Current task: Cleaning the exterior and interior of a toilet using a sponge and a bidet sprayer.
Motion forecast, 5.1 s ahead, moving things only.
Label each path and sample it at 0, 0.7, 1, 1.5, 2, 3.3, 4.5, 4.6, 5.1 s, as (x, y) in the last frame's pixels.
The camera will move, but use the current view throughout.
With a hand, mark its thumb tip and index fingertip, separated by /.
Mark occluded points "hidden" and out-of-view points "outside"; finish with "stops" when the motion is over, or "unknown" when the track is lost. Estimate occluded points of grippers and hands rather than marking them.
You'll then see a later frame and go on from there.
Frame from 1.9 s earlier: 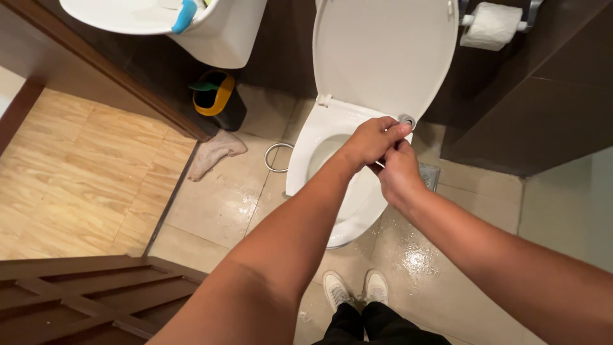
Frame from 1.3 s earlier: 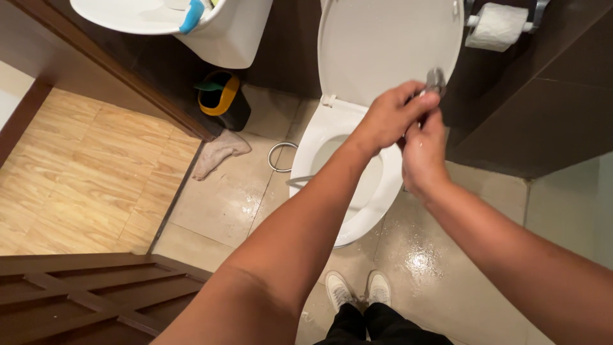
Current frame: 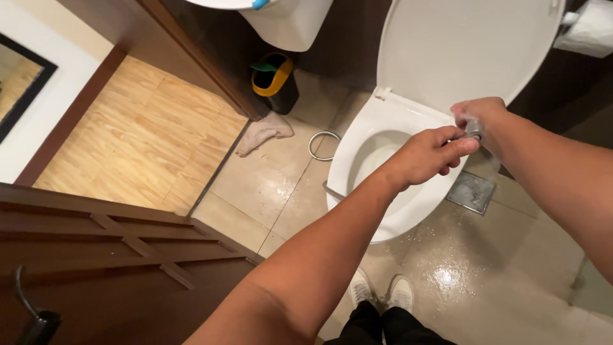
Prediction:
chrome bidet sprayer: (464, 135) (448, 117) (443, 149) (418, 155) (415, 158) (404, 168) (486, 102) (491, 98) (473, 90)
left hand: (475, 144)/(470, 147) (462, 108)/(460, 120) (464, 98)/(456, 115) (433, 108)/(429, 114) (425, 110)/(423, 115) (420, 118)/(424, 121) (491, 110)/(484, 98) (496, 105)/(490, 94) (479, 100)/(471, 87)
right hand: (458, 109)/(459, 113) (466, 108)/(432, 116) (463, 129)/(430, 130) (418, 150)/(400, 147) (410, 156)/(393, 157) (406, 151)/(393, 157) (493, 59)/(491, 54) (492, 61)/(490, 49) (471, 39)/(466, 35)

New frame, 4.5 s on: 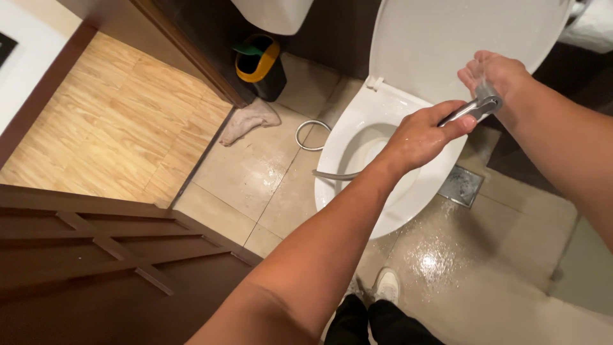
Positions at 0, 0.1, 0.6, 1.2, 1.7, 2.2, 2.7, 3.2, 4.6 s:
chrome bidet sprayer: (469, 111) (475, 107) (456, 98) (415, 161) (438, 184) (366, 251) (327, 247) (326, 168) (364, 150)
left hand: (475, 121)/(467, 107) (480, 117)/(474, 103) (462, 109)/(454, 94) (412, 166)/(410, 157) (443, 192)/(437, 180) (367, 257)/(364, 244) (325, 257)/(324, 246) (326, 174)/(327, 169) (363, 152)/(361, 153)
right hand: (478, 61)/(476, 55) (477, 63)/(476, 51) (456, 38)/(452, 34) (434, 111)/(429, 112) (438, 132)/(437, 136) (379, 194)/(374, 197) (338, 208)/(334, 209) (333, 147)/(326, 147) (373, 127)/(367, 127)

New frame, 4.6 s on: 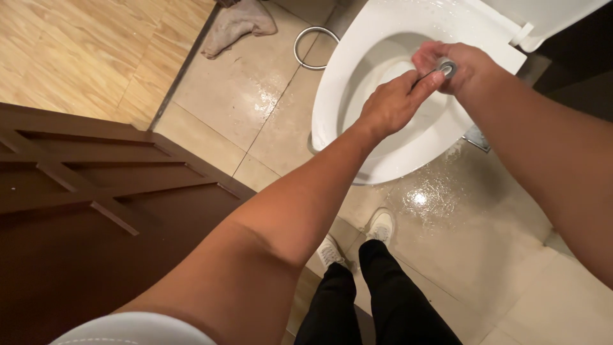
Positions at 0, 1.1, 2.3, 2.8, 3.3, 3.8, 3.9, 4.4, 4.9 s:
chrome bidet sprayer: (436, 75) (443, 80) (430, 122) (424, 105) (393, 196) (339, 170) (322, 151) outside hidden
white toilet seat: (407, 86) (407, 86) (407, 86) (407, 86) (407, 86) (420, 79) (424, 83) outside outside
left hand: (440, 76)/(427, 81) (437, 67)/(429, 92) (428, 118)/(420, 134) (422, 107)/(412, 129) (396, 204)/(381, 204) (341, 183)/(335, 182) (329, 162)/(325, 160) (546, 32)/(504, 77) unknown
right hand: (436, 46)/(426, 47) (452, 57)/(445, 64) (444, 87)/(441, 81) (429, 114)/(427, 120) (402, 162)/(384, 155) (392, 177)/(398, 159) (399, 189)/(403, 153) outside/(588, 17) outside

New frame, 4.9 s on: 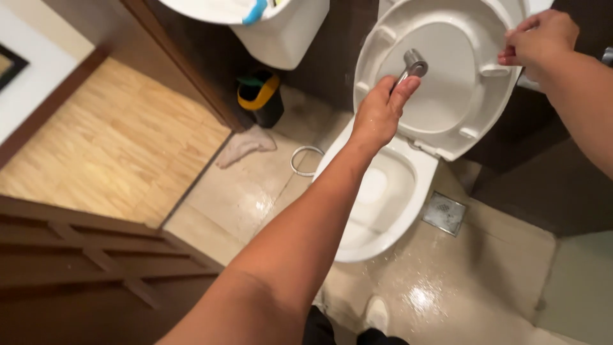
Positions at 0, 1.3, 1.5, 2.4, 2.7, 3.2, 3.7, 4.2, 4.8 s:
chrome bidet sprayer: (407, 72) (460, 91) (451, 82) (348, 114) (336, 120) (359, 143) (371, 158) (414, 172) (464, 115)
white toilet seat: (436, 75) (414, 72) stops
left hand: (418, 82)/(406, 98) (459, 92)/(446, 119) (456, 89)/(442, 114) (345, 110)/(354, 128) (332, 121)/(343, 136) (354, 141)/(359, 159) (369, 156)/(371, 170) (416, 171)/(413, 179) (465, 112)/(458, 123)
right hand: (501, 35)/(508, 36) (491, 71)/(485, 70) (480, 53)/(475, 55) (366, 97)/(360, 102) (336, 113)/(331, 126) (359, 139)/(352, 149) (375, 153)/(366, 160) (426, 167)/(413, 172) (476, 107)/(453, 113)

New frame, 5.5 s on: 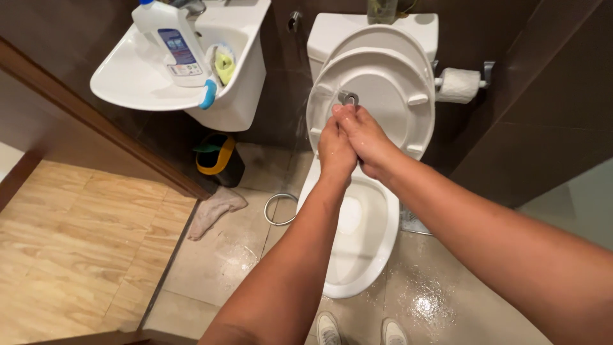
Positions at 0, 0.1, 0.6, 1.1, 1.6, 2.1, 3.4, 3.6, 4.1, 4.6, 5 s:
chrome bidet sprayer: (347, 108) (355, 107) (410, 174) (396, 215) (350, 210) (351, 226) (289, 235) (278, 231) (269, 231) (304, 252) (321, 295)
left hand: (351, 109)/(352, 109) (351, 115)/(353, 117) (411, 175)/(408, 178) (398, 215)/(394, 222) (344, 209)/(351, 215) (349, 224)/(356, 234) (284, 233)/(291, 241) (271, 231)/(278, 238) (263, 229)/(270, 238) (298, 255)/(303, 262) (315, 290)/(321, 298)
right hand: (341, 106)/(336, 112) (346, 109)/(342, 114) (407, 169)/(400, 170) (391, 205)/(384, 209) (338, 208)/(337, 211) (342, 222)/(341, 226) (278, 225)/(278, 232) (268, 225)/(269, 231) (260, 225)/(261, 230) (294, 249)/(292, 254) (310, 286)/(306, 290)

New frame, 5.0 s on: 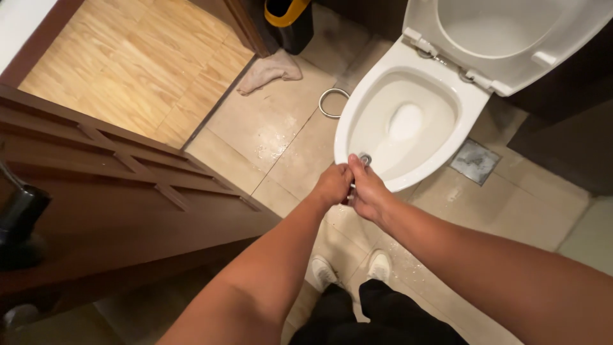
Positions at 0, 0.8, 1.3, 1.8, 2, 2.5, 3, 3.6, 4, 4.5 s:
chrome bidet sprayer: (360, 169) (415, 189) (446, 165) (437, 158) (437, 149) (415, 162) (422, 141) (382, 168) (391, 177) (397, 160)
left hand: (356, 162)/(357, 174) (413, 181)/(405, 190) (446, 160)/(439, 172) (434, 155)/(426, 166) (433, 145)/(430, 156) (419, 157)/(417, 175) (416, 141)/(416, 150) (378, 169)/(378, 181) (386, 175)/(382, 190) (395, 161)/(389, 173)
right hand: (354, 154)/(345, 161) (417, 174)/(400, 177) (452, 148)/(437, 152) (433, 145)/(422, 153) (430, 137)/(419, 145) (408, 149)/(400, 160) (410, 134)/(407, 140) (378, 162)/(369, 168) (386, 169)/(375, 177) (398, 153)/(383, 161)

